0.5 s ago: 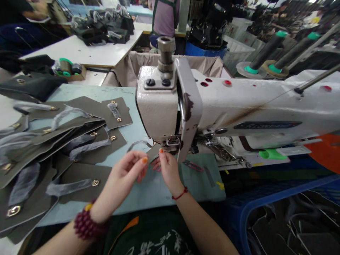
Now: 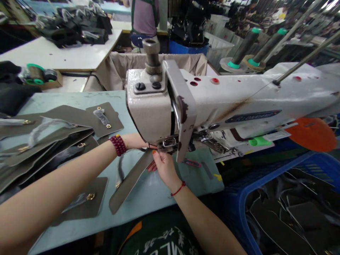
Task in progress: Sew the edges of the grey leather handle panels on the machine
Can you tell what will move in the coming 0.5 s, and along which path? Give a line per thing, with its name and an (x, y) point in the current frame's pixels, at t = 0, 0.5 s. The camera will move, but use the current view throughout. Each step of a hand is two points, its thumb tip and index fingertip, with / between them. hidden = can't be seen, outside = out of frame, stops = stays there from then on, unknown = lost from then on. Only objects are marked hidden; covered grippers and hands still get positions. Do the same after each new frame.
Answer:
narrow grey leather handle panel: (132, 178) (151, 190)
right hand: (153, 151)/(150, 164) (158, 154)/(160, 164)

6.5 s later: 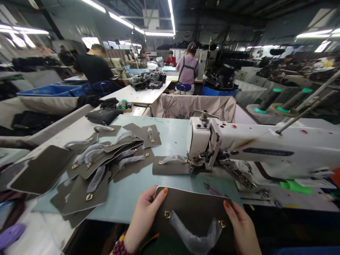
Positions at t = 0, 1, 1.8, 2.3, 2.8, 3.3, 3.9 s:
wide grey leather handle panel: (192, 221) (176, 155) (178, 161) (177, 158) (176, 157) (175, 156) (169, 159)
left hand: (166, 190)/(166, 200) (177, 155)/(176, 151) (180, 166)/(180, 170) (181, 168)/(177, 176) (181, 165)/(177, 173) (181, 164)/(175, 171) (183, 171)/(181, 176)
right hand: (225, 204)/(220, 198) (191, 174)/(187, 181) (191, 172)/(186, 178) (190, 171)/(185, 178) (191, 168)/(184, 175) (189, 166)/(182, 173) (189, 167)/(184, 177)

